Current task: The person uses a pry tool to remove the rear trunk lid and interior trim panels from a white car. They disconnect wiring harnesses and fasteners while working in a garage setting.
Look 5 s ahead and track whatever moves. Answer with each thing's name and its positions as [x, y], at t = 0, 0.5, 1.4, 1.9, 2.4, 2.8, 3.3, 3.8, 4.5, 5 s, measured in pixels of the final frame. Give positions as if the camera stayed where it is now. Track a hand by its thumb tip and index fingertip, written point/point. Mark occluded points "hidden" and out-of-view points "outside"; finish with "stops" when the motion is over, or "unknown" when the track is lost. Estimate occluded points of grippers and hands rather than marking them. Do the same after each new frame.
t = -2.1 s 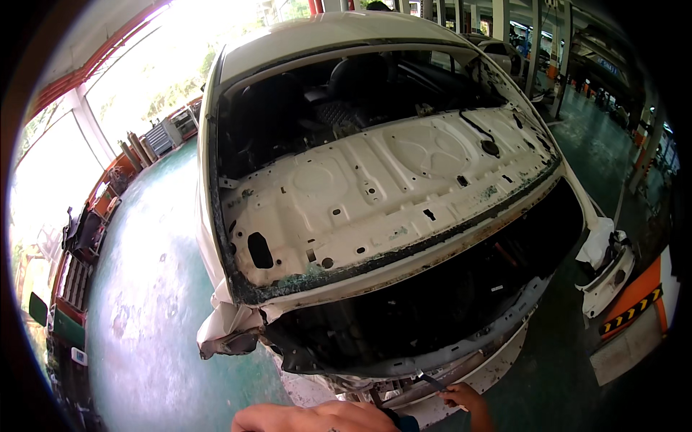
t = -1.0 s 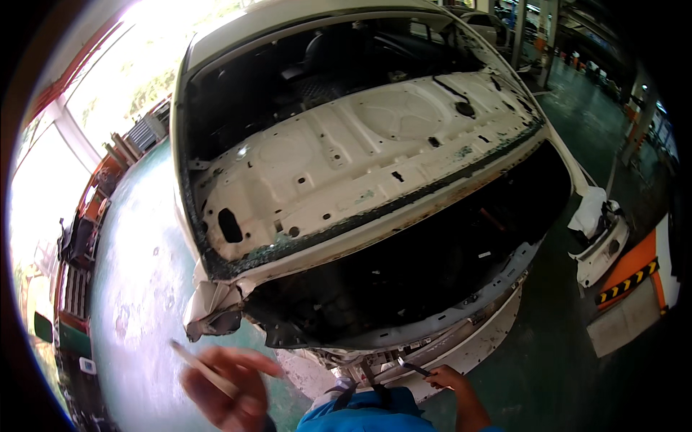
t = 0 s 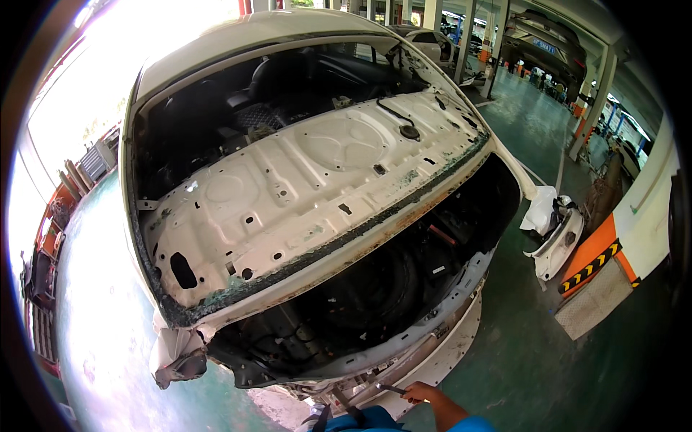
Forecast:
metal pry tool with dark handle: [396, 390] [395, 392] [410, 373] [390, 305] [354, 198] [338, 203] [342, 192] [343, 160] [342, 160] [332, 166]
left hand: outside/[231, 431] [238, 425]/[236, 425] outside/[243, 428] outside outside outside outside outside outside outside
right hand: [401, 397]/[399, 398] [401, 400]/[399, 400] [407, 375]/[409, 378] [407, 313]/[399, 299] [377, 211]/[374, 199] [353, 206]/[349, 194] [357, 193]/[349, 185] [357, 164]/[353, 160] [356, 152]/[351, 136] [384, 336]/[370, 329]

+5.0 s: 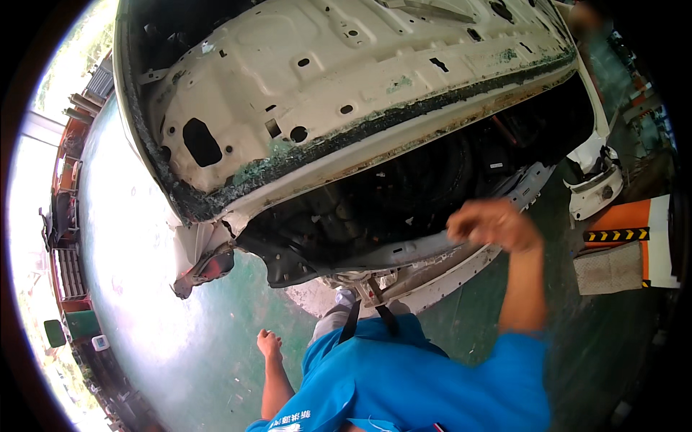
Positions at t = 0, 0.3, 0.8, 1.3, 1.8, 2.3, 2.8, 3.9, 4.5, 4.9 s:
cigarette: [265, 333] [264, 330] [262, 329] [269, 336] [263, 341] [256, 348] [259, 343] [243, 365] [242, 356] [238, 358]
left hand: [272, 335]/[271, 333] [271, 334]/[266, 326] [271, 333]/[262, 324] [277, 337]/[271, 331] [270, 343]/[260, 335] [262, 351]/[252, 344] [266, 345]/[256, 337] [249, 367]/[240, 359] [251, 359]/[240, 351] [247, 360]/[236, 353]
right hand: [470, 237]/[450, 224] [429, 321]/[433, 323] [427, 299]/[425, 301] [425, 304]/[425, 306] [373, 238]/[377, 233] [358, 214]/[359, 208] [459, 119]/[464, 114] [392, 162]/[393, 162] [376, 121]/[381, 127] [338, 67]/[342, 69]

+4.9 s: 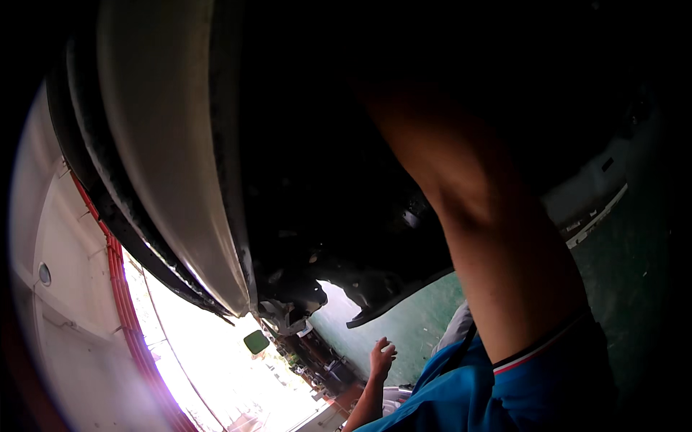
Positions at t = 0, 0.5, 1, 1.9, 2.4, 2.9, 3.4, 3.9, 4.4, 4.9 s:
metal pry tool with dark handle: hidden hidden hidden hidden hidden hidden hidden outside [539, 247] [476, 259]
cigarette: [386, 343] hidden hidden [410, 340] [413, 329] [321, 363] outside hidden hidden hidden
black wiring harness with orange tape: hidden hidden hidden hidden hidden hidden hidden [249, 368] [392, 277] [413, 255]
left hand: [393, 346]/[386, 337] [410, 345]/[403, 335] [401, 341]/[395, 332] [414, 342]/[411, 334] [422, 333]/[419, 325] [335, 375]/[322, 361] outside outside [388, 267]/[394, 250] [410, 246]/[410, 242]
right hand: [276, 30]/[289, 22] [349, 187]/[350, 170] [313, 217]/[307, 204] [325, 224]/[321, 210] [392, 218]/[386, 191] [105, 154]/[120, 96] unknown

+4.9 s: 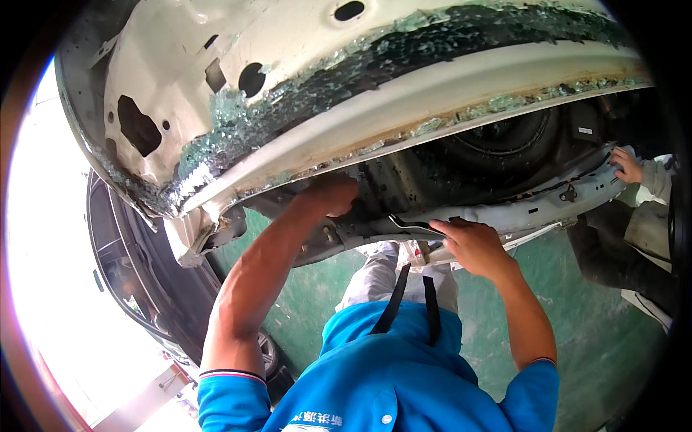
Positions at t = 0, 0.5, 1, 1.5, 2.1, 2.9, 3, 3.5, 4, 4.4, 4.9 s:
metal pry tool with dark handle: [430, 228] [399, 230] [374, 231] [355, 224] [351, 216] [353, 228] [354, 230] [350, 226] [352, 228] [349, 223] [344, 215]
black wiring harness with orange tape: [348, 213] [342, 226] [329, 212] [329, 203] [330, 199] [333, 201] [334, 200] [333, 201] [336, 200] [335, 198] [330, 199]
left hand: [343, 205]/[341, 201] [334, 216]/[337, 207] [316, 204]/[310, 201] [317, 208]/[317, 200] [321, 204]/[318, 200] [322, 199]/[317, 198] [322, 198]/[316, 195] [322, 200]/[316, 197] [326, 199]/[319, 195] [323, 199]/[320, 194] [323, 204]/[318, 200]
right hand: [448, 243]/[435, 223] [432, 240]/[418, 221] [408, 237]/[391, 216] [374, 227]/[359, 212] [364, 216]/[354, 206] [359, 231]/[354, 216] [359, 233]/[354, 216] [357, 225]/[351, 213] [353, 228]/[352, 213] [354, 224]/[352, 214] [350, 217]/[349, 211]

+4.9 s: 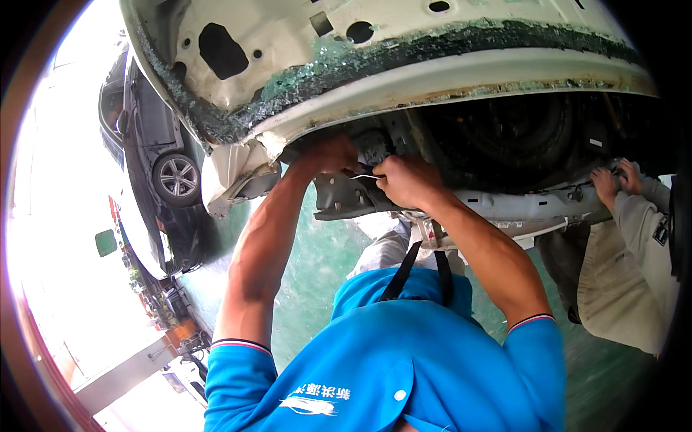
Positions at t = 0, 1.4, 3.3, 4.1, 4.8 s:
metal pry tool with dark handle: [379, 178] [498, 203] hidden [477, 175] [454, 174]
black wiring harness with orange tape: [363, 167] hidden hidden [411, 205] [408, 207]
left hand: [354, 172]/[350, 168] [377, 132]/[373, 129] [386, 194]/[386, 196] [399, 200]/[396, 199] [396, 204]/[393, 204]
right hand: [382, 184]/[380, 180] [496, 216]/[501, 200] unknown

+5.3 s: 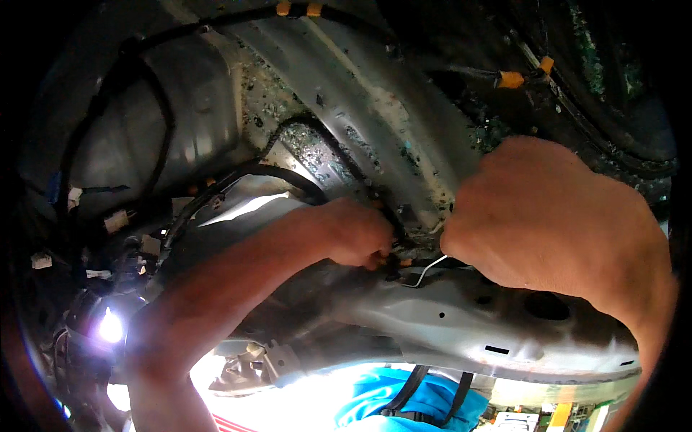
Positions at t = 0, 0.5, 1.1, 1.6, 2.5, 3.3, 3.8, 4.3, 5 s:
metal pry tool with dark handle: [451, 256] [424, 272] [459, 275] [466, 262] [453, 272] [452, 282] [468, 277] [463, 299] [495, 358]
black wiring harness with orange tape: [396, 261] [396, 259] [395, 258] [396, 262] [396, 255] [396, 254] [399, 255] [395, 255] [395, 208]
left hand: [371, 268]/[373, 258] [377, 256]/[381, 246] [374, 260]/[376, 252] [372, 268]/[376, 263] [373, 262]/[378, 254] [374, 260]/[376, 253] [377, 262]/[379, 254] [373, 261]/[373, 258] [367, 197]/[371, 195]
right hand: [487, 248]/[496, 253] [471, 288]/[487, 289] [487, 300]/[492, 290] [498, 279]/[500, 265] [481, 293]/[489, 286] [468, 308]/[474, 299] [499, 291]/[493, 272] [490, 321]/[485, 283] [535, 376]/[536, 354]

